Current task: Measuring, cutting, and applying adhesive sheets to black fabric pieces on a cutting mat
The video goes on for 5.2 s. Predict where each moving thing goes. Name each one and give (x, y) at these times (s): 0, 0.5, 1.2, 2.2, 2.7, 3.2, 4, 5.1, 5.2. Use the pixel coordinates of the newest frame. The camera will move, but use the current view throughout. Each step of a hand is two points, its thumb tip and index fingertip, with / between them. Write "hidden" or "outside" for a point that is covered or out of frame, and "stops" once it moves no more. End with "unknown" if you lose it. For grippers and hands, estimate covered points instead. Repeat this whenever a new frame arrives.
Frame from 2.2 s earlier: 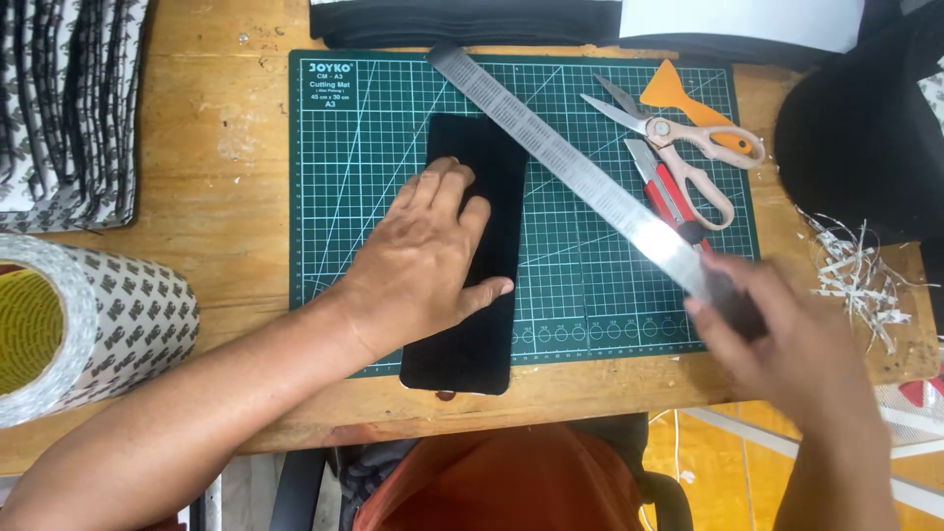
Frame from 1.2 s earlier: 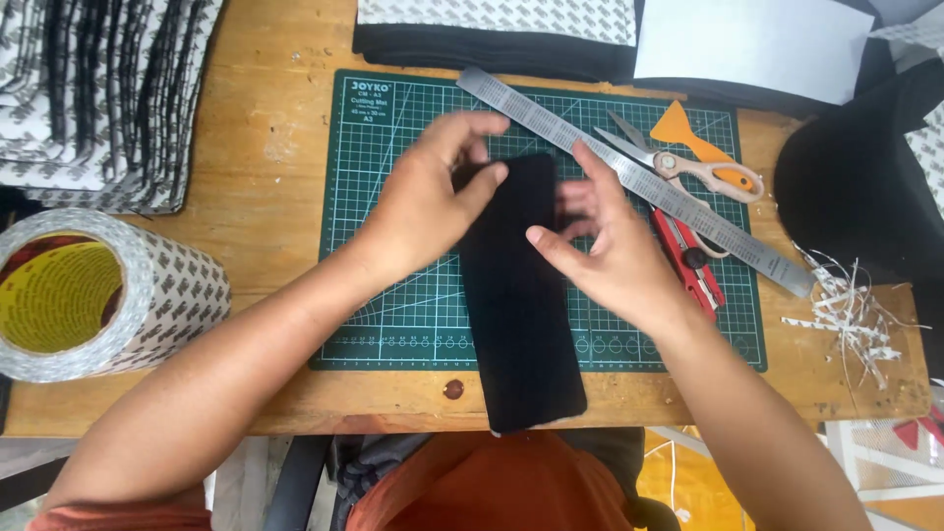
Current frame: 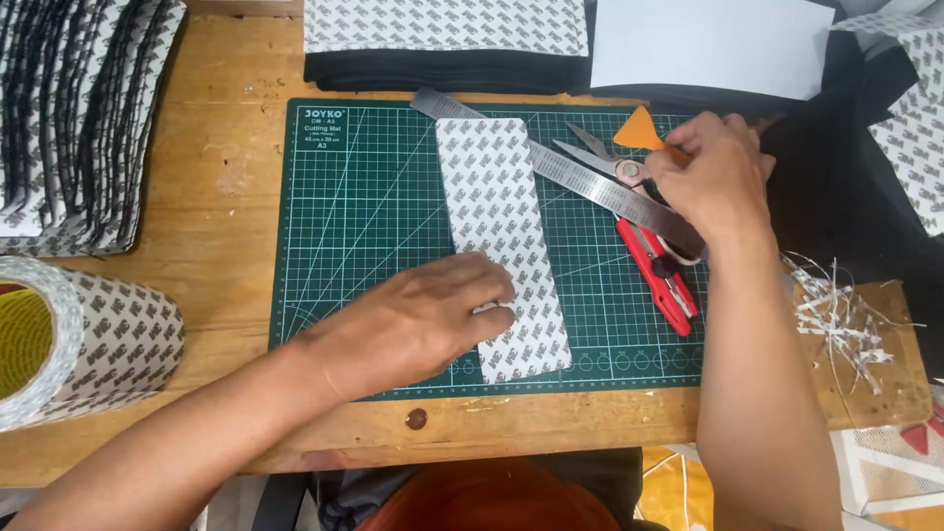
black fabric rectangle with 3M adhesive backing: (503, 251) (470, 274) (466, 276) (453, 276) stops
orange plastic scraper: (664, 149) (650, 159) (654, 133) (494, 176) (448, 160) (478, 232) (560, 383) (415, 168) (406, 163)
left hand: (478, 336)/(501, 326) (474, 405)/(503, 313) (477, 400)/(501, 331) (437, 239)/(419, 180) (430, 233)/(408, 178) (434, 233)/(409, 177) (435, 233)/(410, 176) (451, 259)/(410, 206) (451, 258)/(409, 204)
right hand: (659, 160)/(663, 151) (655, 159)/(655, 155) (661, 140)/(660, 127) (526, 193)/(506, 171) (481, 173)/(450, 152) (520, 256)/(474, 229) (616, 427)/(560, 374) (454, 202)/(426, 165) (446, 202)/(414, 164)

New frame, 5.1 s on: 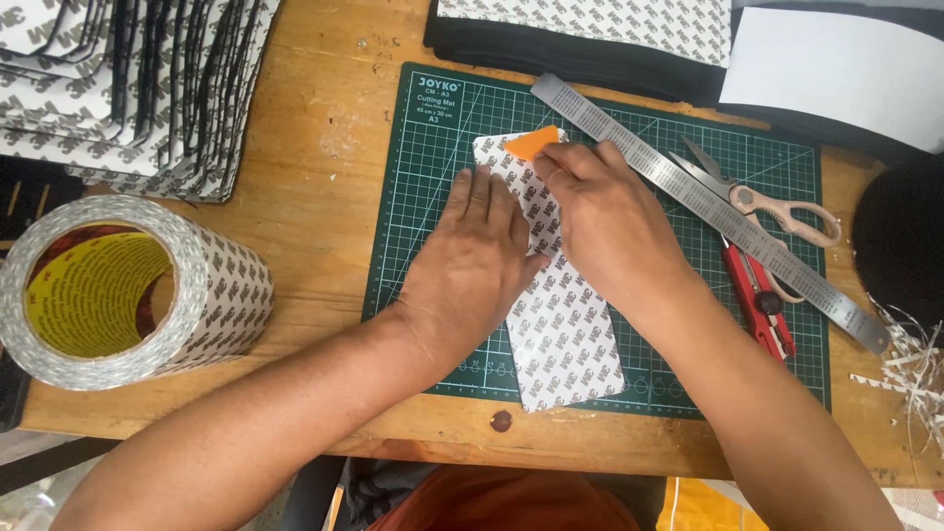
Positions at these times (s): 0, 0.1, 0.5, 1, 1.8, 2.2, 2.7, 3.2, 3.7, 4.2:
black fabric rectangle with 3M adhesive backing: (546, 268) (548, 268) (547, 267) (547, 269) (528, 251) (526, 246) (525, 246) (532, 244) (533, 239) (513, 242)
orange plastic scraper: (558, 159) (547, 152) (533, 154) (619, 308) (559, 286) (619, 379) (648, 338) (666, 332) (727, 333) (651, 308)
left hand: (548, 256)/(512, 192) (550, 255)/(512, 191) (551, 254)/(511, 190) (549, 256)/(507, 188) (483, 221)/(520, 177) (482, 228)/(510, 183) (504, 226)/(508, 183) (506, 224)/(506, 183) (544, 281)/(600, 238) (601, 318)/(606, 259)
right hand: (565, 198)/(542, 153) (556, 196)/(530, 150) (550, 196)/(518, 151) (647, 363)/(604, 310) (616, 340)/(549, 288) (686, 446)/(607, 382) (687, 403)/(640, 339) (688, 389)/(660, 331) (744, 385)/(720, 324) (658, 351)/(642, 301)

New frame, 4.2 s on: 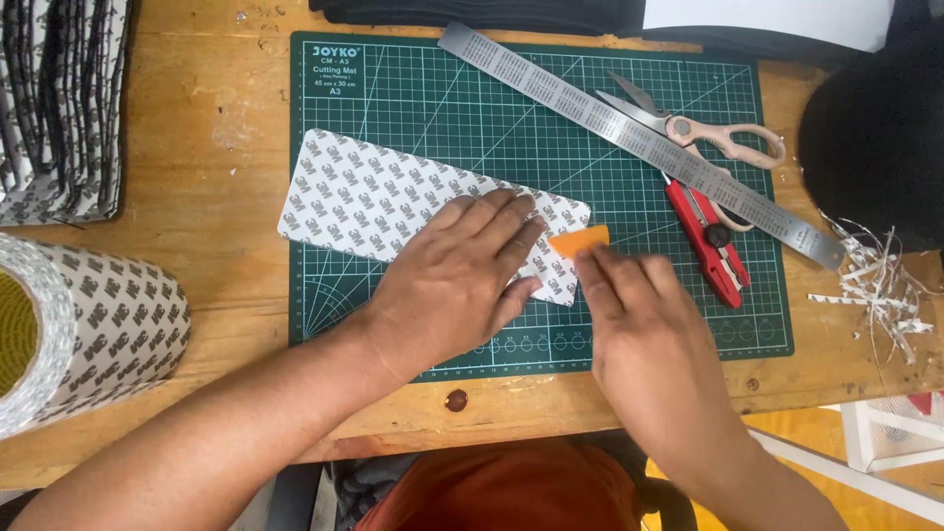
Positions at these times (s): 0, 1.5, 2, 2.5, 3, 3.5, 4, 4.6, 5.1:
black fabric rectangle with 3M adhesive backing: (438, 215) (435, 216) (444, 221) (483, 213) (441, 244) (433, 247) (437, 238) stops
orange plastic scraper: (592, 263) (608, 337) (699, 283) (700, 291) (566, 296) (509, 259) (467, 144) (422, 191) (401, 99)
left hand: (540, 281)/(539, 218) (541, 302)/(538, 218) (569, 293)/(560, 257) (394, 42)/(399, 130) (475, 342)/(452, 269) (502, 339)/(459, 274) (499, 335)/(458, 275) (495, 337)/(456, 276) (494, 333)/(455, 267)
right hand: (604, 305)/(581, 257) (635, 383)/(604, 329) (686, 306)/(706, 267) (689, 312)/(702, 273) (583, 338)/(557, 290) (531, 310)/(493, 250) (488, 182)/(449, 138) (458, 243)/(400, 186) (437, 141)/(379, 101)

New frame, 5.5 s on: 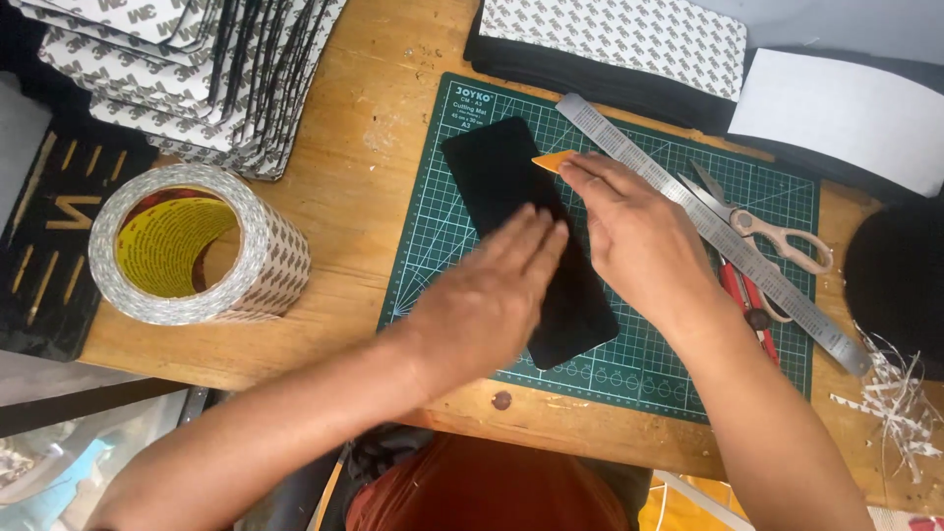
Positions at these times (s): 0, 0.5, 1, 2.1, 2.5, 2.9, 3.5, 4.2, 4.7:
black fabric rectangle with 3M adhesive backing: (528, 240) (519, 238) (509, 225) (508, 258) (514, 268) (531, 298) (550, 305) (549, 282) (531, 300)
orange plastic scraper: (575, 174) (577, 250) (667, 312) (644, 288) (674, 332) (665, 274) (619, 267) (701, 271) (706, 284)
left hand: (526, 289)/(556, 231) (516, 212)/(507, 159) (528, 222)/(474, 154) (567, 279)/(574, 226) (572, 277)/(567, 224) (565, 269)/(579, 227) (570, 270)/(549, 224) (565, 240)/(544, 189) (545, 220)/(532, 192)
right hand: (595, 209)/(562, 167) (605, 287)/(558, 244) (705, 373)/(648, 313) (654, 331)/(627, 281) (686, 378)/(658, 322) (677, 316)/(653, 262) (625, 310)/(599, 263) (668, 306)/(683, 259) (506, 469)/(515, 369)

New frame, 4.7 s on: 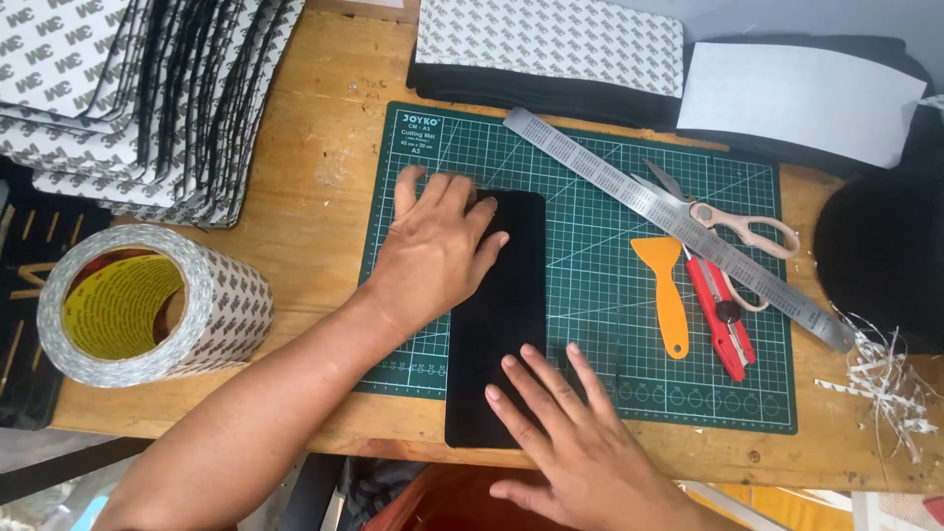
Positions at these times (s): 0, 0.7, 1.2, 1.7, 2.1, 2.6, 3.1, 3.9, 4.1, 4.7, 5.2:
black fabric rectangle with 3M adhesive backing: (497, 317) (667, 259) (581, 186) (542, 215) (481, 170) (44, 47) outside (99, 45) stops
steel ruler: (676, 224) (676, 224) (676, 224) (676, 224) (676, 224) (676, 224) (676, 224) (676, 224) (682, 222) (646, 190) (617, 190)
orange plastic scraper: (667, 292) (667, 292) (667, 292) (667, 292) (667, 292) (667, 292) (667, 292) (667, 292) (679, 300) (684, 269) (669, 255)
red utility knife: (720, 308) (720, 308) (720, 308) (720, 308) (720, 308) (720, 308) (720, 308) (721, 311) (722, 311) (713, 274) (689, 241)
left hand: (504, 235)/(488, 209) (508, 258)/(528, 231) (491, 217)/(500, 218) (487, 200)/(494, 216) (453, 181)/(457, 194) (477, 201)/(471, 216) (468, 214)/(471, 210) (499, 213)/(491, 216) (519, 232)/(510, 230) (536, 261)/(517, 261) (550, 230)/(551, 202)
right hand: (490, 491)/(486, 388) (750, 280)/(740, 273) (609, 208)/(610, 177) (588, 217)/(578, 203) (554, 152)/(539, 134) outside outside (651, 307)/(681, 252) (679, 363)/(732, 291) (709, 315)/(717, 252) (710, 266)/(706, 211)

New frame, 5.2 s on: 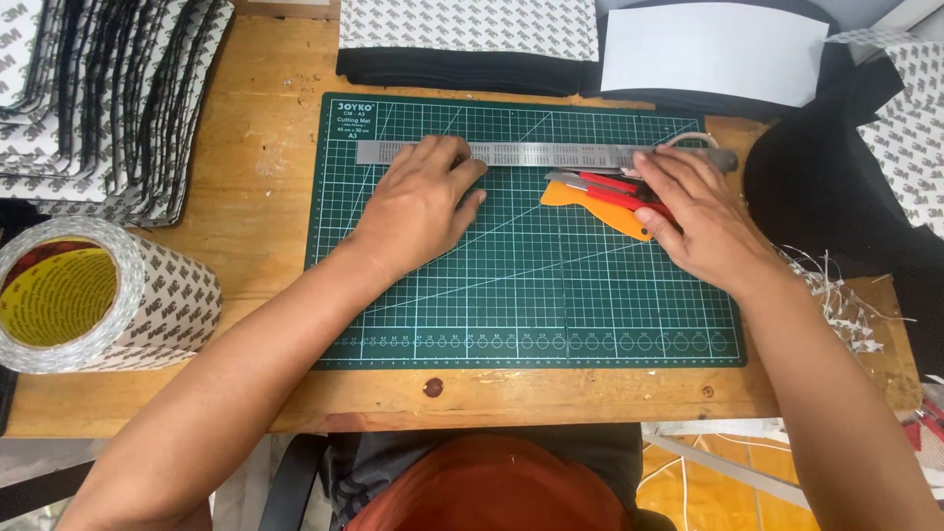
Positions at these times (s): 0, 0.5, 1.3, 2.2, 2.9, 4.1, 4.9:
steel ruler: (547, 155) (546, 132) stops
orange plastic scraper: (599, 208) (592, 190) (558, 175) stops
red utility knife: (617, 193) (609, 170) (618, 167) stops
curved black fabric piece: hidden hidden hidden hidden (447, 46) (512, 45) (501, 242)
bunch of 3M-backed fabric sheets: (468, 27) (468, 27) (468, 27) outside outside (447, 1) (456, 15)
left hand: (483, 197)/(482, 170) (484, 164)/(475, 147) (391, 103)/(372, 80) (352, 39)/(343, 17) (354, 41)/(341, 14) (355, 30)/(354, 28) (494, 192)/(485, 149)
right hand: (640, 215)/(630, 163) (634, 184)/(622, 147) (497, 61)/(508, 8) (501, 48)/(511, 26) (495, 50)/(490, 47) outside (565, 318)/(569, 266)

